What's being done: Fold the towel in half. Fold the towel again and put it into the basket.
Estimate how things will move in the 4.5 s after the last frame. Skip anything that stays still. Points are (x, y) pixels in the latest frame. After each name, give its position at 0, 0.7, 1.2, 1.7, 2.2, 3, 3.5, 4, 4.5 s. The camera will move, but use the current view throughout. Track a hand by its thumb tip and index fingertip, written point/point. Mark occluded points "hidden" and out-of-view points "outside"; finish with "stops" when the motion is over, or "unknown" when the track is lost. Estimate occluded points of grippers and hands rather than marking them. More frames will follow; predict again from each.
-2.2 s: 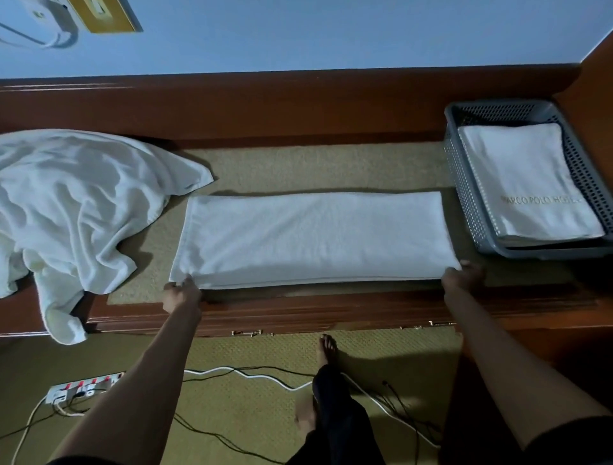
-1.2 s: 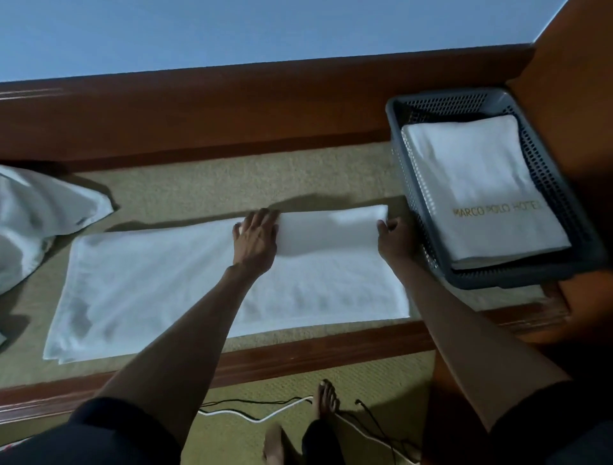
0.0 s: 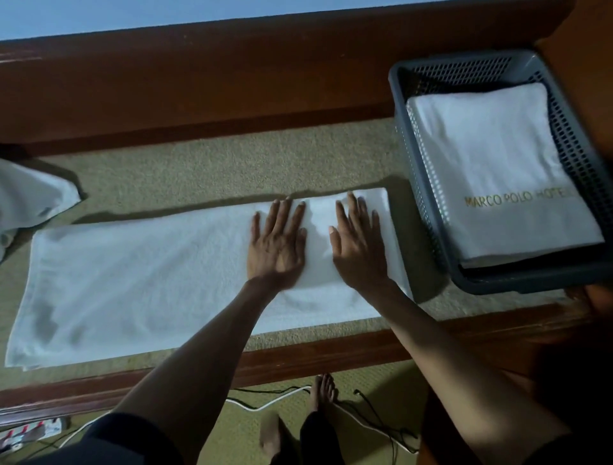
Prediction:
white hotel towel with gold lettering: (216, 275) (216, 275) (216, 275) (216, 275) (216, 275) (201, 276) (213, 275) (292, 260) (304, 260)
left hand: (299, 228)/(297, 200) (251, 247)/(247, 217) (163, 228)/(153, 208) (94, 244)/(84, 224) (67, 297)/(50, 265) (30, 266)/(41, 282) (61, 245)/(76, 229) (319, 224)/(300, 206) (300, 232)/(303, 230)
right hand: (336, 227)/(345, 203) (328, 243)/(335, 218) (232, 237)/(240, 214) (217, 240)/(227, 216) (216, 241)/(227, 215) (204, 246)/(227, 219) (207, 247)/(223, 223) (380, 218)/(355, 239) (356, 273)/(387, 252)

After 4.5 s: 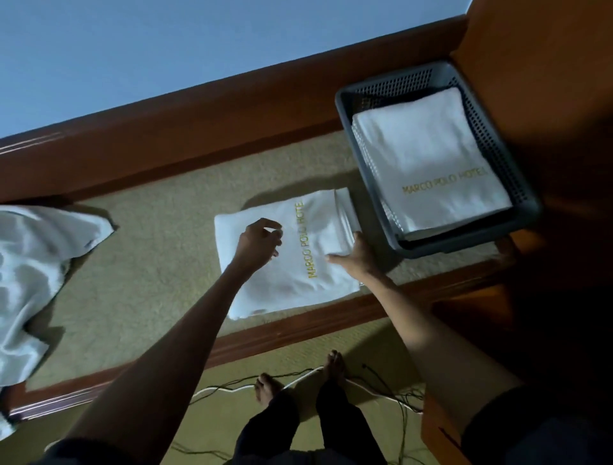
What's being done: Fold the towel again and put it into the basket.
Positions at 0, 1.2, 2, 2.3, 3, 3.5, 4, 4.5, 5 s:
white hotel towel with gold lettering: (289, 253) (287, 247) (223, 222) (227, 226) (227, 226) (224, 226) (236, 230) (234, 226) (291, 138)
left hand: (277, 232)/(280, 229) (245, 288)/(251, 269) (193, 178)/(188, 168) (206, 190)/(198, 171) (224, 261)/(213, 237) (192, 266)/(198, 266) (179, 208)/(181, 224) (180, 190)/(194, 195) (234, 78)/(256, 91)
right hand: (326, 256)/(352, 237) (290, 236)/(284, 214) (221, 172)/(224, 157) (227, 184)/(228, 163) (258, 246)/(258, 223) (281, 245)/(280, 247) (240, 185)/(257, 196) (236, 163)/(242, 176) (338, 50)/(343, 69)

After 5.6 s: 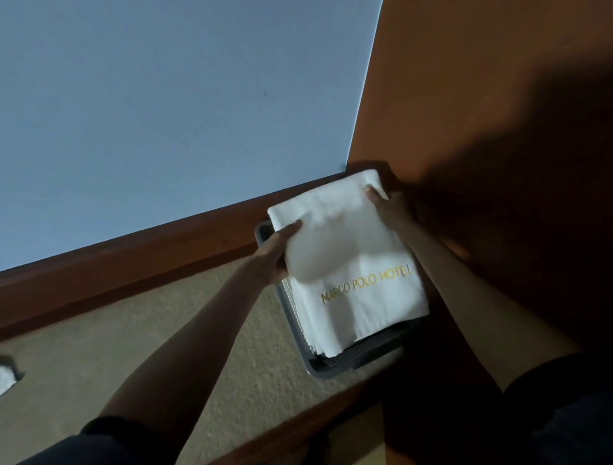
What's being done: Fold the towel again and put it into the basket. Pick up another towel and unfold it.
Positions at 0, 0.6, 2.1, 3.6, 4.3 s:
white hotel towel with gold lettering: (347, 261) (336, 279) hidden hidden hidden
left hand: (304, 225)/(311, 230) (298, 250)/(281, 246) outside outside outside
right hand: (366, 183)/(376, 203) (361, 270)/(376, 256) outside outside outside

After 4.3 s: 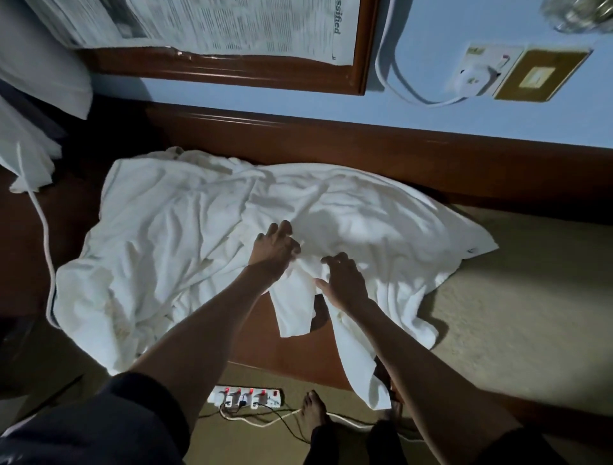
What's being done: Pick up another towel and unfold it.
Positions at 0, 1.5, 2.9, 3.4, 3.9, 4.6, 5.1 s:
white hotel towel with gold lettering: (364, 244) outside outside outside outside outside outside

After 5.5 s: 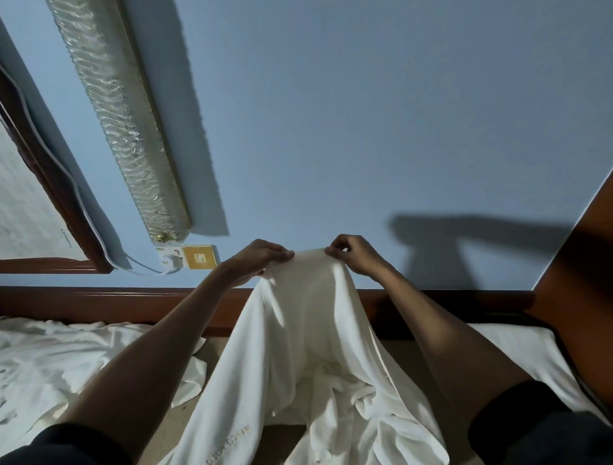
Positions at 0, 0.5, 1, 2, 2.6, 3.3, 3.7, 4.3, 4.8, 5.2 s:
white hotel towel with gold lettering: (311, 369) (305, 361) (307, 346) (306, 339) (310, 343) (317, 342) (304, 327) (276, 321) (273, 319) (269, 319)
left hand: (292, 254)/(294, 263) (286, 246)/(280, 259) (282, 240)/(276, 256) (240, 216)/(233, 233) (254, 211)/(255, 207) (291, 197)/(290, 202) (269, 170)/(269, 175) (239, 167)/(238, 174) (234, 157)/(233, 164) (210, 155)/(211, 163)
right hand: (325, 249)/(330, 254) (314, 267)/(315, 249) (328, 227)/(333, 237) (352, 210)/(360, 219) (334, 234)/(346, 223) (317, 215)/(324, 228) (300, 204)/(301, 214) (236, 205)/(250, 215) (259, 218)/(267, 222) (275, 226)/(275, 234)

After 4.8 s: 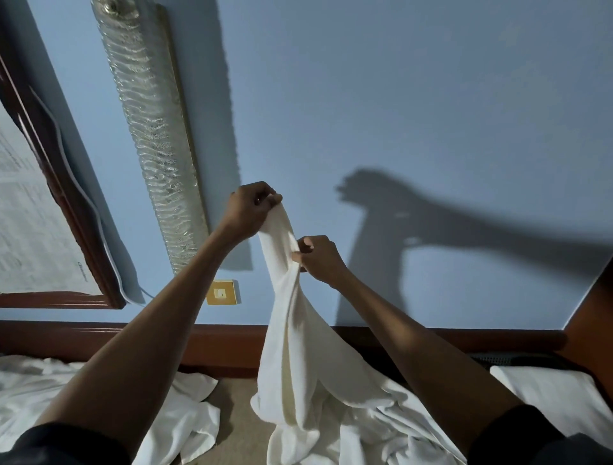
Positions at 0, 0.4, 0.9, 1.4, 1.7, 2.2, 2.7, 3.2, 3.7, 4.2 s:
white hotel towel with gold lettering: (316, 369) (311, 369) (327, 380) (351, 392) (375, 388) outside (433, 444) outside outside outside
left hand: (276, 196)/(275, 202) (252, 194)/(252, 201) (297, 263)/(302, 263) (294, 228)/(285, 247) (268, 225)/(266, 239) (417, 351)/(407, 343) (311, 280)/(310, 295) (401, 331)/(367, 335) (423, 317)/(409, 322) (417, 311)/(411, 330)
right hand: (298, 258)/(304, 261) (311, 265)/(314, 275) (309, 234)/(317, 252) (321, 247)/(338, 268) (370, 260)/(383, 284) (418, 300)/(438, 326) (460, 320)/(484, 333) (449, 331)/(488, 336) (468, 318)/(510, 324) (451, 289)/(471, 304)

